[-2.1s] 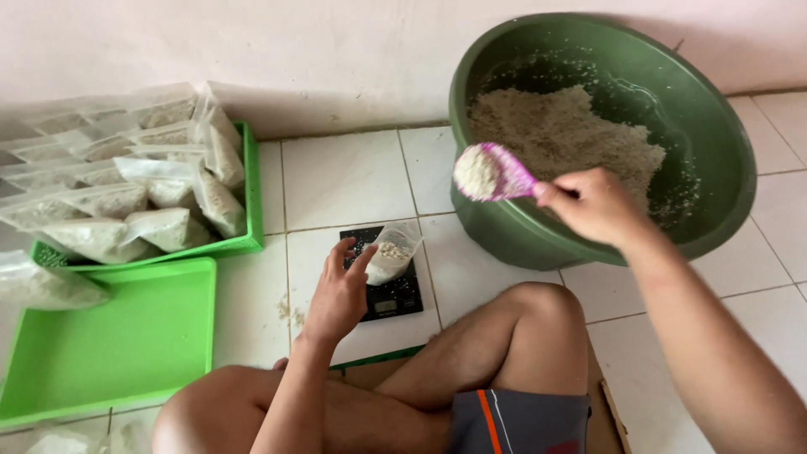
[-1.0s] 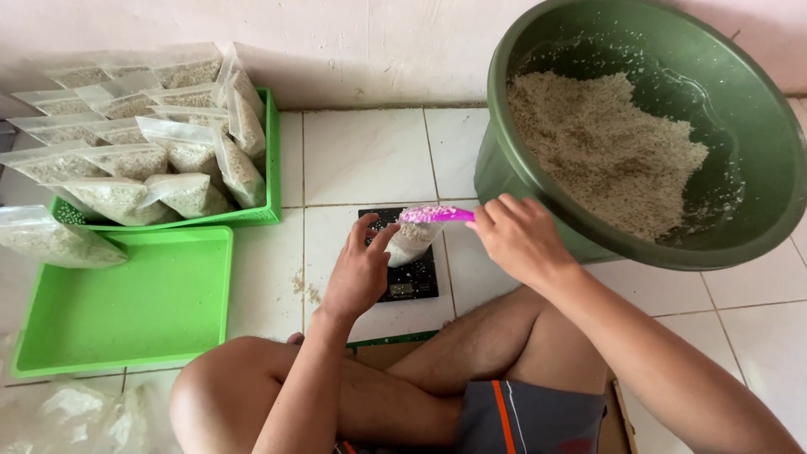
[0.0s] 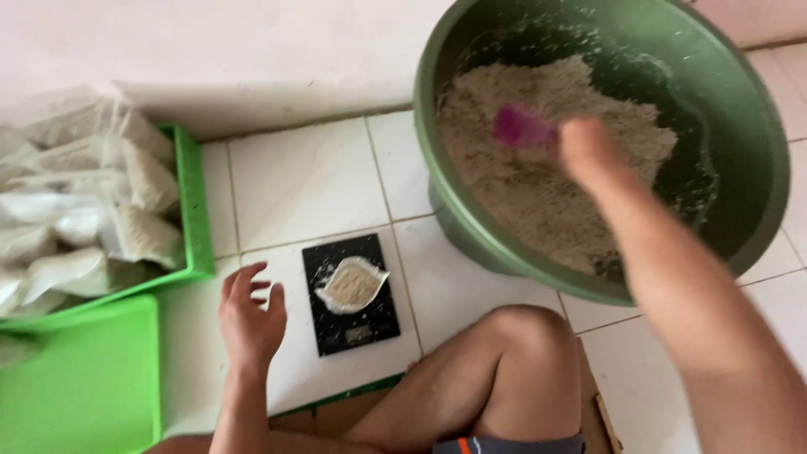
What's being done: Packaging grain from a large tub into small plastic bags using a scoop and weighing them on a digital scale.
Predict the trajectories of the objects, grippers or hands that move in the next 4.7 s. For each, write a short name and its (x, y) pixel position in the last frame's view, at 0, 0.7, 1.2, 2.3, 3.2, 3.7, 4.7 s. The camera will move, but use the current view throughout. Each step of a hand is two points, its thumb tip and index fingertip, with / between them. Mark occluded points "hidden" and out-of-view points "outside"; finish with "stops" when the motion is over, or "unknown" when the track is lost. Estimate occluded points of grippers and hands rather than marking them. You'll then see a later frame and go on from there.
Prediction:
pink plastic scoop: (532, 129) (505, 170) (551, 115) (384, 256) (373, 250) (530, 115) (513, 144)
left hand: (277, 292)/(267, 266) (286, 286)/(257, 255) (307, 301)/(290, 267) (323, 308)/(331, 278) (322, 307)/(330, 273) (286, 292)/(264, 260) (286, 295)/(267, 267)
right hand: (565, 147)/(564, 157) (521, 170)/(531, 183) (579, 137)/(578, 149) (414, 266)/(406, 260) (413, 253)/(402, 242) (571, 140)/(568, 145) (537, 151)/(529, 154)

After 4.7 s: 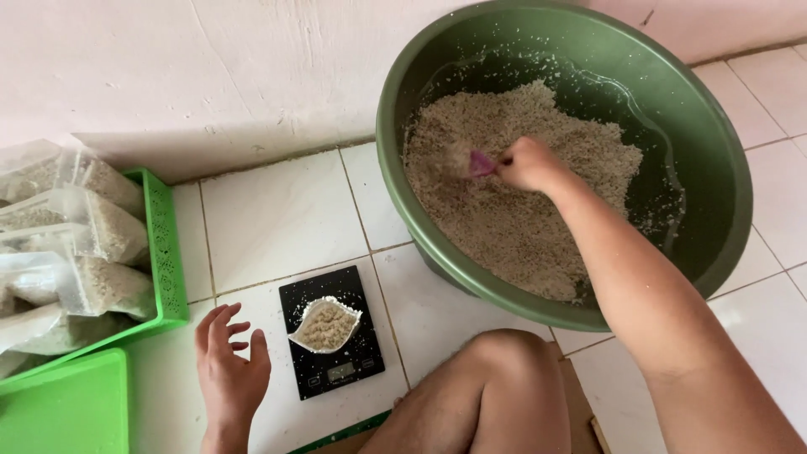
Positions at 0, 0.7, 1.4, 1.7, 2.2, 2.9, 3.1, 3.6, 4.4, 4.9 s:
pink plastic scoop: (483, 165) (540, 140) (551, 157) (517, 163) (359, 278) (343, 295) (344, 297) (351, 289) (356, 283) (356, 283)
small clear zip bag of grain: (325, 327) (325, 327) (325, 327) (325, 327) (307, 331) (302, 336) (302, 337) (303, 333) stops
left hand: (259, 337)/(238, 309) (261, 340)/(246, 311) (271, 343)/(260, 317) (285, 343)/(278, 319) (290, 325)/(287, 311) (288, 321)/(286, 321) (287, 321)/(287, 321) (291, 323)/(288, 320) stops
right hand: (507, 171)/(500, 173) (566, 148)/(571, 155) (581, 173)/(582, 178) (560, 186)/(558, 184) (389, 289)/(388, 283) (372, 294)/(379, 290) (373, 296)/(376, 292) (387, 286)/(385, 281) stops

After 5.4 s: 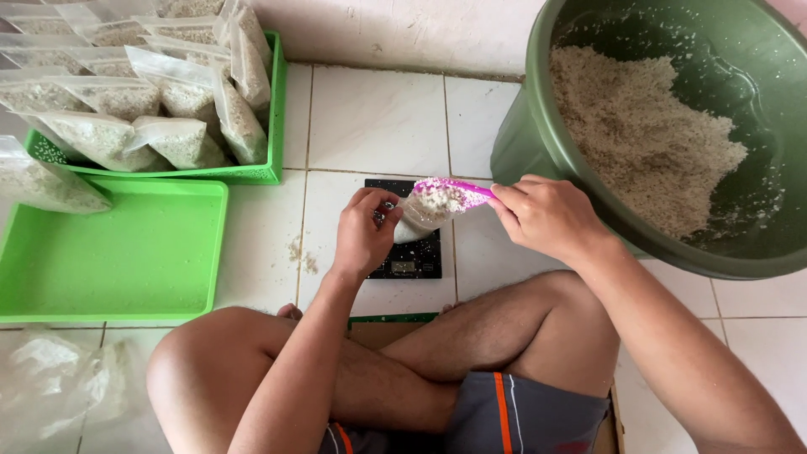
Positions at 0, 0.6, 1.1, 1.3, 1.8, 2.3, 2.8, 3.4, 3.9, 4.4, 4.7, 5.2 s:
pink plastic scoop: (467, 193) (507, 170) (663, 143) (626, 178) (636, 193) stops
right hand: (501, 196)/(499, 193) (542, 183)/(536, 182) (696, 171)/(695, 178) (661, 198)/(658, 190) (466, 216)/(463, 191) (451, 198)/(452, 201) (447, 209)/(447, 210) (465, 205)/(458, 179) (451, 174)/(446, 177) (436, 204)/(441, 201) (447, 205)/(450, 200) (431, 179)/(431, 182)

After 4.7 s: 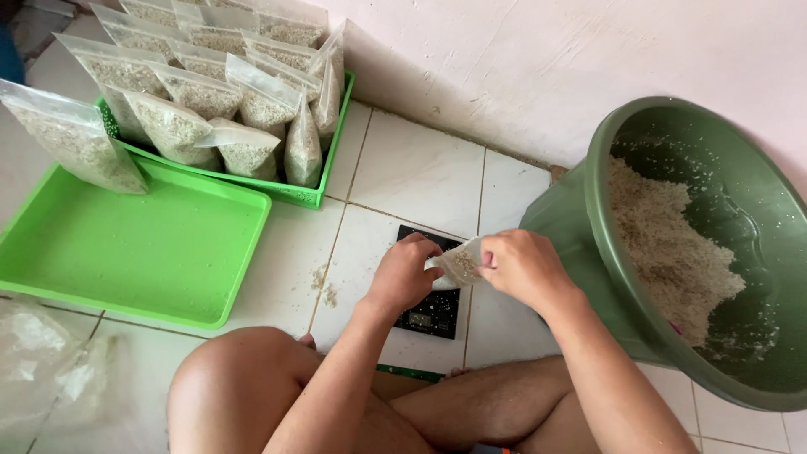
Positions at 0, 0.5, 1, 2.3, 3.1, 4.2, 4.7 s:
right hand: (486, 269)/(492, 266) (484, 244)/(484, 247) (484, 258)/(489, 255) (486, 259)/(484, 256) (486, 275)/(489, 264) (508, 259)/(515, 235) (470, 279)/(461, 228)

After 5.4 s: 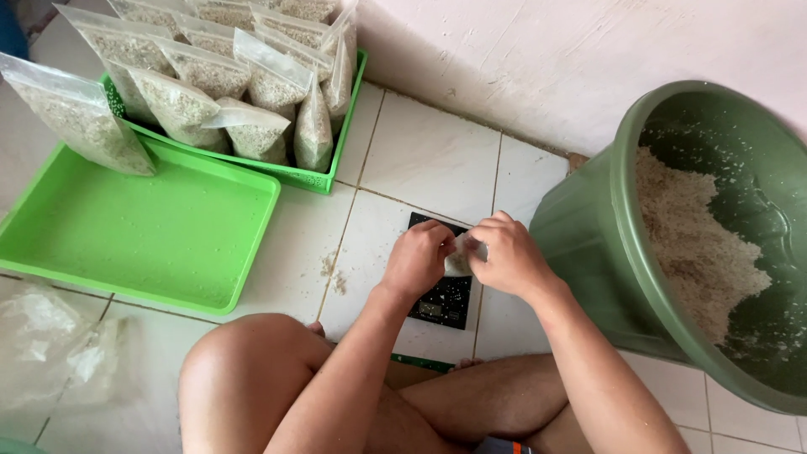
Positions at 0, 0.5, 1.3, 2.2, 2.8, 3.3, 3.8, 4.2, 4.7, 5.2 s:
left hand: (448, 248)/(448, 251) (455, 251)/(450, 249) (453, 251)/(456, 233) (457, 248)/(458, 227) (447, 252)/(463, 219) (441, 254)/(458, 223) (450, 251)/(462, 231) (447, 252)/(458, 232) (449, 260)/(462, 234) (450, 261)/(461, 242)
right hand: (469, 252)/(469, 248) (465, 252)/(468, 251) (469, 255)/(471, 251) (464, 254)/(466, 254) (470, 261)/(477, 253) (479, 261)/(482, 255) (477, 259)/(475, 259) (481, 260)/(478, 260) (473, 264)/(475, 264) (470, 262)/(469, 266)

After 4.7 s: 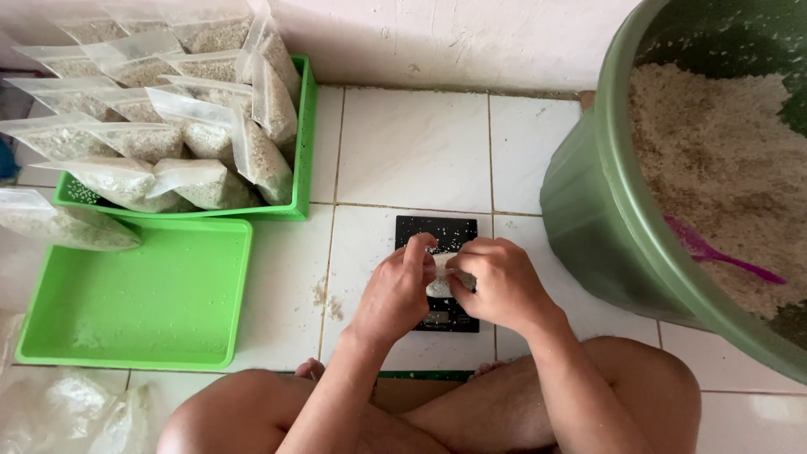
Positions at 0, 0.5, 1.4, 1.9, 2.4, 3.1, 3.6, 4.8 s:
left hand: (427, 275)/(431, 245) (429, 276)/(433, 254) (433, 275)/(432, 280) (425, 273)/(434, 278) (435, 275)/(436, 276) (428, 269)/(441, 277) (440, 276)/(437, 277) (446, 274)/(442, 272)
right hand: (453, 275)/(455, 275) (450, 273)/(450, 277) (456, 284)/(457, 282) (449, 275)/(454, 280) (473, 284)/(474, 280) (461, 282)/(458, 279) (452, 277)/(455, 275) (480, 274)/(482, 274)

